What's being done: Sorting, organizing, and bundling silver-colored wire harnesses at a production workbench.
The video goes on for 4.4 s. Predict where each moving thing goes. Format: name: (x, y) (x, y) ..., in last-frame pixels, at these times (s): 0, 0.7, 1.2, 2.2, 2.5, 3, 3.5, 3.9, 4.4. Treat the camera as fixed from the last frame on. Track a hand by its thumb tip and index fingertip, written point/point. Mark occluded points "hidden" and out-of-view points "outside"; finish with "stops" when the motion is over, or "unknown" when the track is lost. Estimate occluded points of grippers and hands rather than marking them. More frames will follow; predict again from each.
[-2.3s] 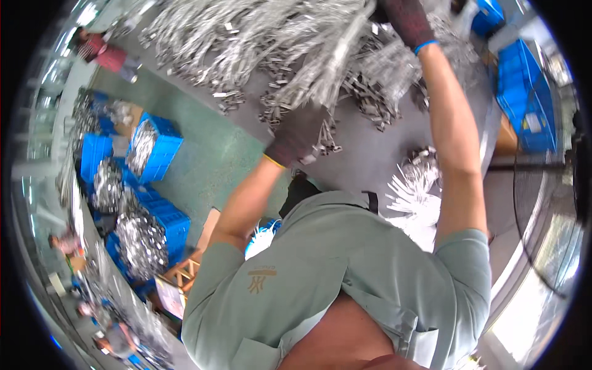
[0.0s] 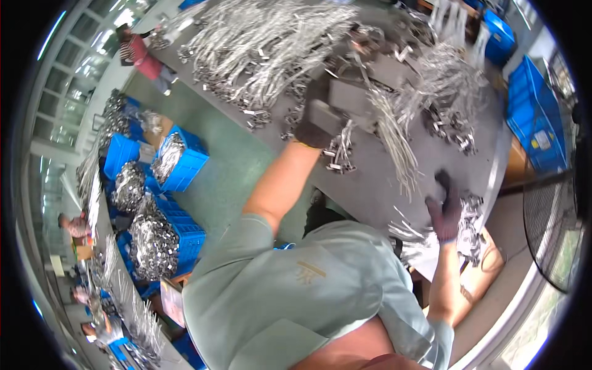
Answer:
silver wire harness bundle: (370, 97) (360, 124) (326, 102) (339, 98) (343, 133) (356, 167) (322, 184) (304, 204) (228, 155)
left hand: (323, 81)/(349, 69) (343, 95)/(351, 86) (307, 92)/(309, 79) (351, 87)/(349, 74) (330, 76)/(339, 68) (342, 127)/(351, 116) (306, 177)/(317, 158) (309, 204)/(321, 193) (258, 147)/(262, 137)
right hand: (424, 203)/(440, 175) (372, 155)/(379, 145) (383, 146)/(372, 114) (354, 166)/(333, 146) (400, 140)/(395, 67) (355, 155)/(347, 124) (346, 197)/(338, 172) (351, 235)/(345, 214) (490, 102)/(498, 90)

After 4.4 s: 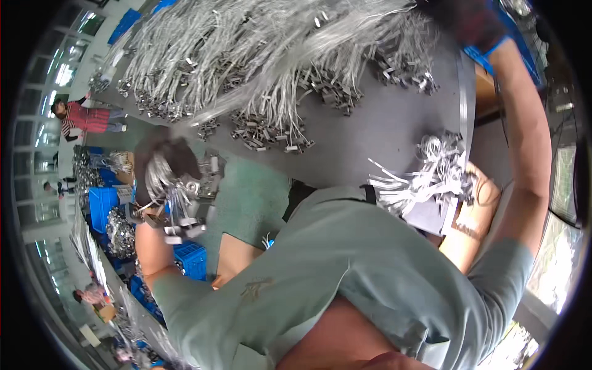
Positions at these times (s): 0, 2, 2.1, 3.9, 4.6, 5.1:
silver wire harness bundle: (171, 190) (285, 129) (288, 130) (303, 137) (293, 112) (313, 83)
left hand: (199, 167)/(200, 155) (281, 82)/(286, 70) (282, 83)/(289, 71) (315, 106)/(315, 93) (297, 61)/(304, 57) (314, 97)/(311, 96)
right hand: (431, 32)/(436, 17) (301, 133)/(292, 112) (304, 137)/(295, 115) (410, 54)/(406, 40) (320, 120)/(312, 85) (348, 58)/(342, 52)

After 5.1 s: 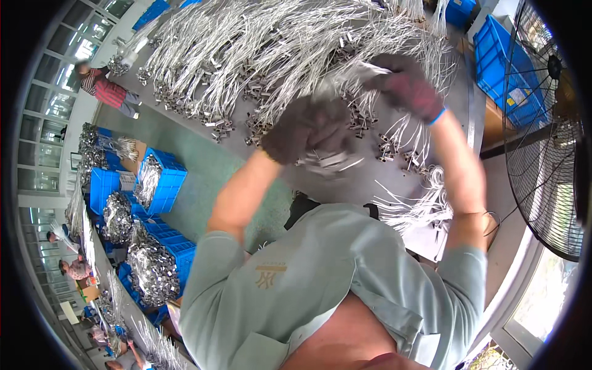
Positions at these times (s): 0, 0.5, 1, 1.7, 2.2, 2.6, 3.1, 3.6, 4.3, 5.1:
silver wire harness bundle: (335, 102) (373, 112) (413, 116) hidden hidden hidden hidden hidden hidden hidden
silver wire harness bundle: hidden hidden hidden (441, 206) (456, 206) (464, 183) (408, 119) (310, 83) (300, 125) (322, 122)
left hand: (334, 115)/(331, 114) (385, 132)/(383, 127) (417, 140)/(414, 146) (432, 171)/(439, 157) (451, 213)/(459, 201) (453, 179)/(465, 170) (388, 76)/(399, 68) (305, 34)/(311, 25) (275, 55)/(300, 39) (323, 67)/(337, 59)
right hand: (371, 83)/(366, 76) (373, 53)/(366, 52) (426, 68)/(430, 61) (431, 213)/(430, 215) (431, 210)/(434, 216) (402, 216)/(412, 208) (475, 166)/(474, 148) (374, 183)/(359, 141) (334, 123)/(321, 33) (335, 133)/(332, 119)

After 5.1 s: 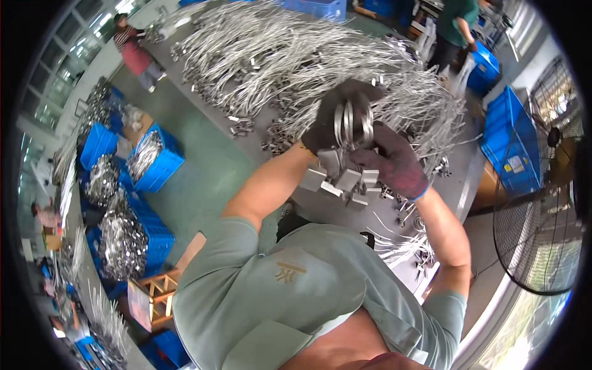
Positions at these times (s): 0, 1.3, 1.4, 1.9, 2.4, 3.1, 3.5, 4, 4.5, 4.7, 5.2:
silver wire harness bundle: (350, 143) (285, 133) (290, 129) (377, 139) (379, 158) (305, 147) (368, 140) (396, 161) (418, 164) (416, 169) (416, 151)
left hand: (361, 98)/(373, 94) (291, 99)/(290, 103) (287, 94)/(290, 99) (361, 152)/(359, 139) (346, 198)/(348, 172) (285, 173)/(280, 161) (360, 170)/(353, 153) (396, 180)/(392, 186) (420, 181)/(416, 188) (426, 181)/(420, 187) (408, 173)/(412, 152)
right hand: (361, 155)/(359, 143) (493, 91)/(488, 74) (489, 87)/(485, 65) (366, 171)/(358, 150) (395, 189)/(384, 161) (464, 86)/(462, 73) (358, 100)/(345, 98) (409, 96)/(409, 109) (462, 91)/(462, 89) (478, 89)/(480, 93) (424, 249)/(417, 256)

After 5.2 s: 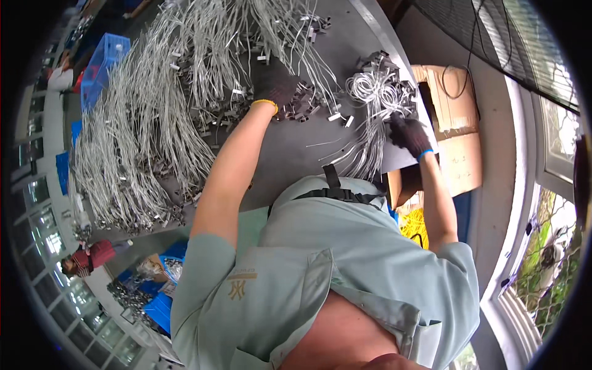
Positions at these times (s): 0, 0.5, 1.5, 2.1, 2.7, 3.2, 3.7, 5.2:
silver wire harness bundle: (390, 100) (424, 113) (200, 183) (217, 135) (211, 117) hidden hidden hidden
silver wire harness bundle: (365, 90) (365, 90) (365, 90) (365, 90) (365, 90) (365, 90) (370, 86) (277, 100)
left hand: (296, 76)/(276, 56) (360, 115)/(368, 91) (142, 162)/(144, 140) (218, 162)/(214, 159) (157, 89)/(156, 82) (117, 81)/(115, 76) (254, 118)/(253, 105) (259, 101)/(251, 85)
right hand: (393, 115)/(396, 124) (412, 116)/(406, 112) (249, 183)/(217, 171) (230, 101)/(198, 89) (238, 139)/(239, 126) (308, 90)/(306, 64) (367, 104)/(377, 99) (351, 76)/(330, 39)

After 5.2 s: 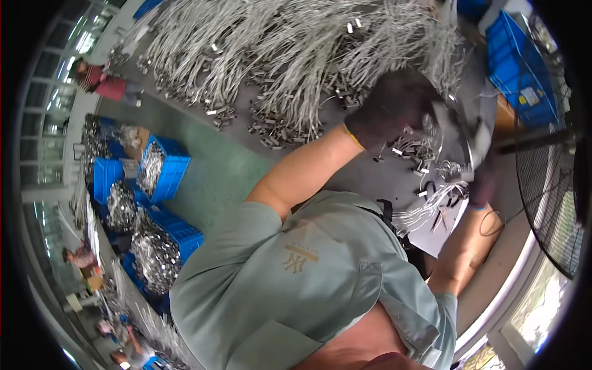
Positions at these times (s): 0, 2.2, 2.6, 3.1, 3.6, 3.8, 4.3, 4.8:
silver wire harness bundle: (444, 192) (444, 192) (449, 174) (458, 173) (426, 153) (395, 120) (348, 110) (364, 98)
left hand: (439, 119)/(443, 107) (336, 19)/(337, 19) (385, 100)/(389, 94) (419, 161)/(419, 157) (423, 150)/(421, 153) (379, 110)/(372, 118) (341, 125)/(344, 118) (348, 59)/(353, 50)
right hand: (469, 159)/(474, 129) (441, 134)/(451, 129) (449, 180)/(447, 185) (450, 183)/(455, 181) (439, 177)/(445, 164) (475, 128)/(475, 129) (453, 80)/(470, 82) (391, 140)/(386, 100)

